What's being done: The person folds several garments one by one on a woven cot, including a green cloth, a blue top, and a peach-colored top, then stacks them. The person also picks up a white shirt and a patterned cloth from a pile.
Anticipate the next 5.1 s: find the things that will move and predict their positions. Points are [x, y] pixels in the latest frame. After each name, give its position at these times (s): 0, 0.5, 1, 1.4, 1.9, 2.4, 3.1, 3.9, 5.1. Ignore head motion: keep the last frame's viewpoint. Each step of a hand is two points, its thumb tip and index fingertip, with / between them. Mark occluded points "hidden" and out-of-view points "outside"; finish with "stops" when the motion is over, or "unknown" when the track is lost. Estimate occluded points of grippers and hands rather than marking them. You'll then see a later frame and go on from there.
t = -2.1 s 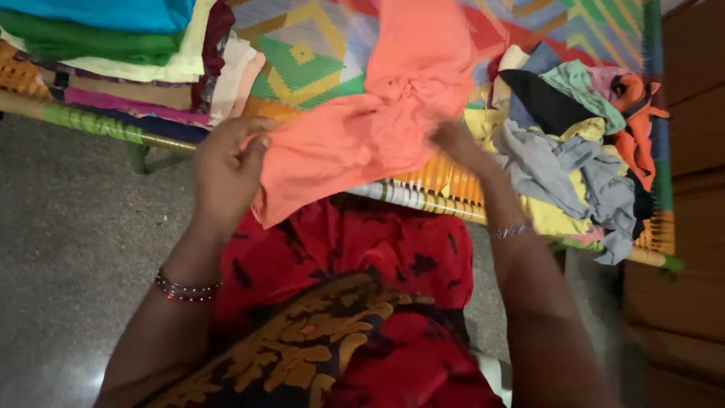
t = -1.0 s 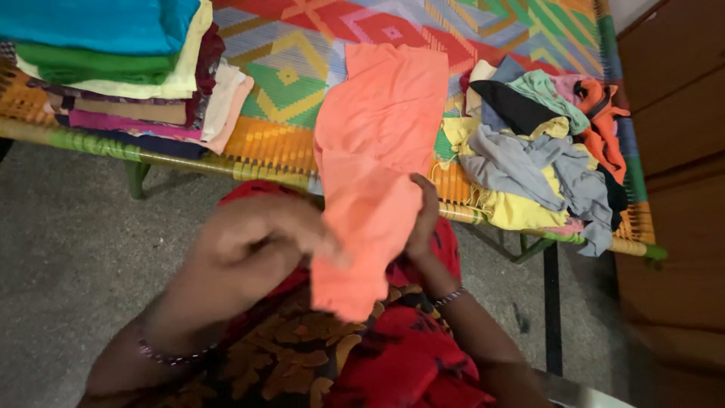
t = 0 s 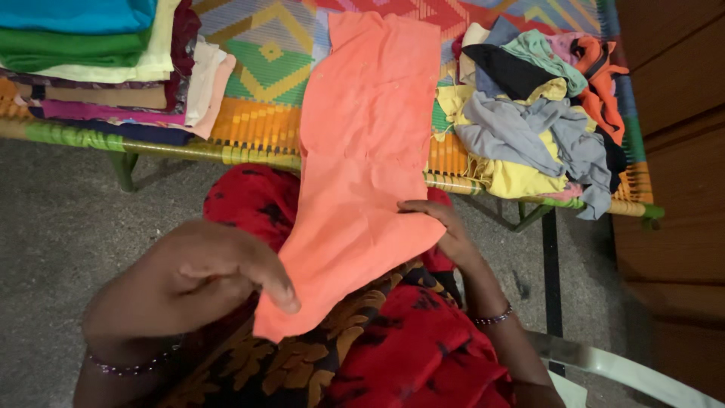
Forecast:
peach top: [365, 168] [385, 144] [373, 144] [371, 130] [369, 133] [368, 138] [390, 136] [356, 172] [397, 60]
left hand: [251, 284]/[283, 296] [301, 74]/[325, 70] [337, 231]/[324, 224] [322, 194]/[325, 185] [310, 177]/[308, 168] [308, 223]/[309, 184] [304, 70]/[310, 44] [269, 182]/[284, 171] outside
right hand: [423, 228]/[405, 208] [487, 171]/[460, 157] [431, 204]/[433, 180] [435, 198]/[456, 164] [434, 197]/[440, 168] [414, 232]/[420, 188] [487, 96]/[510, 73] [399, 270]/[390, 250] [610, 7]/outside

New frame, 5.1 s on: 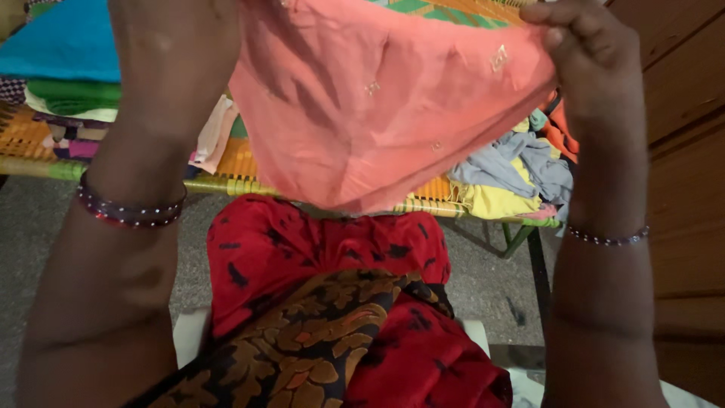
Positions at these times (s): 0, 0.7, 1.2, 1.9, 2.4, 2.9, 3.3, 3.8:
peach top: [374, 96] [364, 136] [374, 134] [365, 47] [346, 145] [349, 156] stops
left hand: outside/[207, 11] [257, 37]/[256, 24] [262, 13]/[268, 16] [277, 81]/[290, 67] [293, 217]/[295, 213] [300, 224]/[303, 219] [300, 220]/[300, 219] [317, 224]/[309, 215]
right hand: [533, 51]/[529, 25] [507, 113]/[509, 92] [500, 67]/[494, 49] [458, 97]/[459, 84] [409, 226]/[408, 217] [416, 231]/[417, 221] [414, 225]/[413, 222] [400, 207]/[409, 190]

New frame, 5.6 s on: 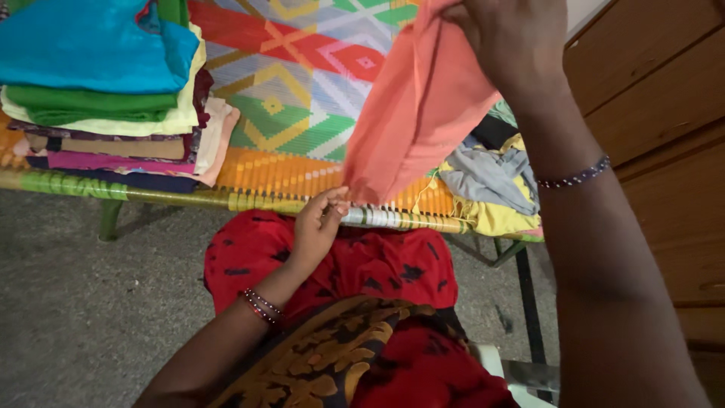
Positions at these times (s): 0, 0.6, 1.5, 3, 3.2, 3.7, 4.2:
peach top: [419, 102] [418, 135] [445, 324] [367, 215] [389, 186] [316, 204] [269, 186]
left hand: [343, 207]/[344, 190] [356, 219]/[330, 177] [379, 294]/[398, 275] [315, 195]/[322, 186] [317, 193]/[325, 184] [307, 201]/[314, 205] [247, 171]/[254, 156]
right hand: [458, 19]/outside [446, 71]/[444, 33] [502, 319]/[487, 289] [389, 203]/[396, 179] [406, 166]/[412, 145] [308, 258]/[303, 222] [366, 231]/[360, 230]

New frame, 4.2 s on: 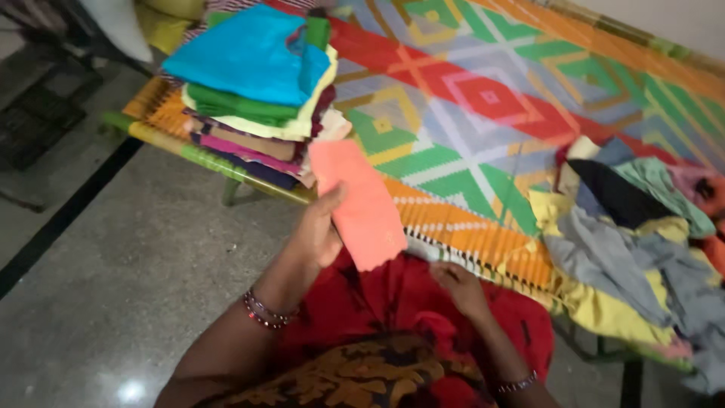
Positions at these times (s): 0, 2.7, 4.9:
peach top: [357, 204] outside [322, 58]
left hand: [341, 185]/[352, 172] outside [330, 135]/[298, 102]
right hand: [440, 271]/[435, 267] [433, 295]/[429, 290] [450, 277]/[444, 270]

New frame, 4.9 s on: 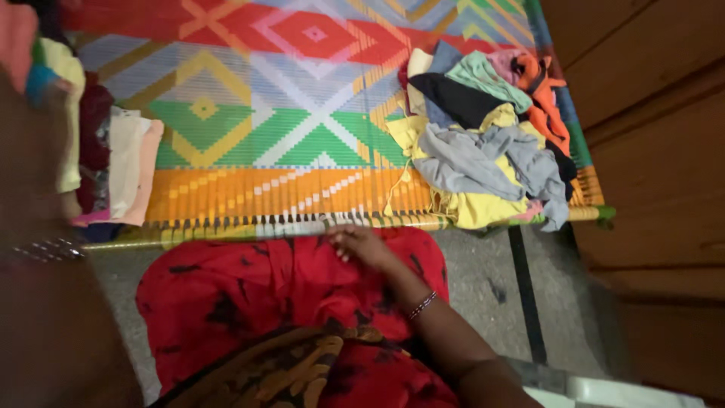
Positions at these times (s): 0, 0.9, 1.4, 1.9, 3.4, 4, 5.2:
light grey shirt: [487, 164] [485, 157] [376, 187] [351, 211] [267, 157] stops
black cloth: [455, 102] [455, 102] [455, 102] [455, 102] [448, 90] hidden [447, 139]
blue-grey cloth: [442, 62] [442, 62] [442, 62] [442, 62] [442, 62] [454, 91] [406, 117]
cream cloth: [418, 70] [418, 70] [418, 70] [418, 70] [418, 70] [522, 57] [372, 128]
mint green printed cloth: [489, 79] [489, 79] [489, 79] [489, 79] [489, 79] [596, 74] [477, 116]
left hand: [107, 148]/[22, 121] [271, 192]/[263, 169] [276, 183]/[294, 189] [298, 230]/[306, 222] [292, 195]/[266, 162] [285, 194]/[268, 161] [283, 191]/[266, 162]
right hand: [339, 237]/[331, 232] [434, 137]/[441, 131] [247, 257]/[244, 250] [392, 190]/[399, 173] [414, 98]/[414, 74] [581, 81]/[596, 58] [412, 183]/[410, 181]

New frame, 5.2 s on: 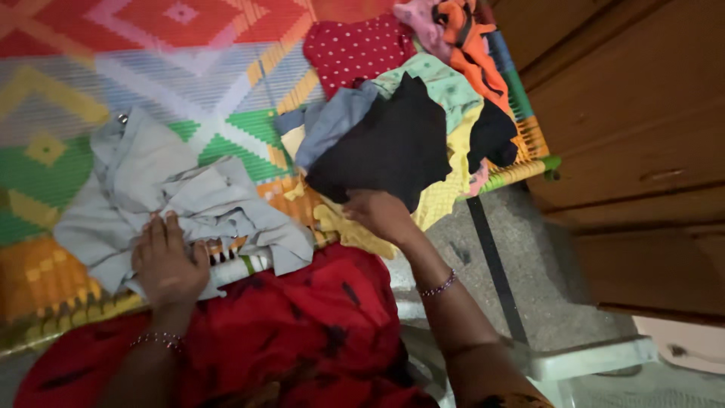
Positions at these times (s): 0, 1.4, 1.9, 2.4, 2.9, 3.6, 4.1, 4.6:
blue-grey cloth: [334, 122] [319, 126] stops
mint green printed cloth: [442, 86] [442, 86] [442, 86] [411, 91] [364, 89] hidden hidden hidden
pink floral cloth: [421, 23] [436, 48] [440, 46] [485, 44] [324, 187] [307, 184] stops
orange garment with black trim: [473, 51] [483, 87] [486, 81] [461, 99] [426, 123] [437, 134] stops
red polka-dot cloth: [357, 51] [357, 51] [357, 51] [357, 51] [357, 51] [370, 51] [370, 51] [398, 48]
left hand: [198, 245]/[167, 214] [208, 263]/[176, 232] [207, 262]/[178, 233] [207, 259]/[172, 231] [207, 257]/[176, 224] [214, 261]/[181, 228] [215, 262]/[184, 230] [208, 251]/[178, 222]
right hand: [352, 207]/[351, 203] [437, 63]/[459, 39] [453, 66]/[464, 60] [501, 76]/[502, 60] [448, 171]/[434, 156] [314, 57]/[321, 39] [356, 33]/[364, 37] outside

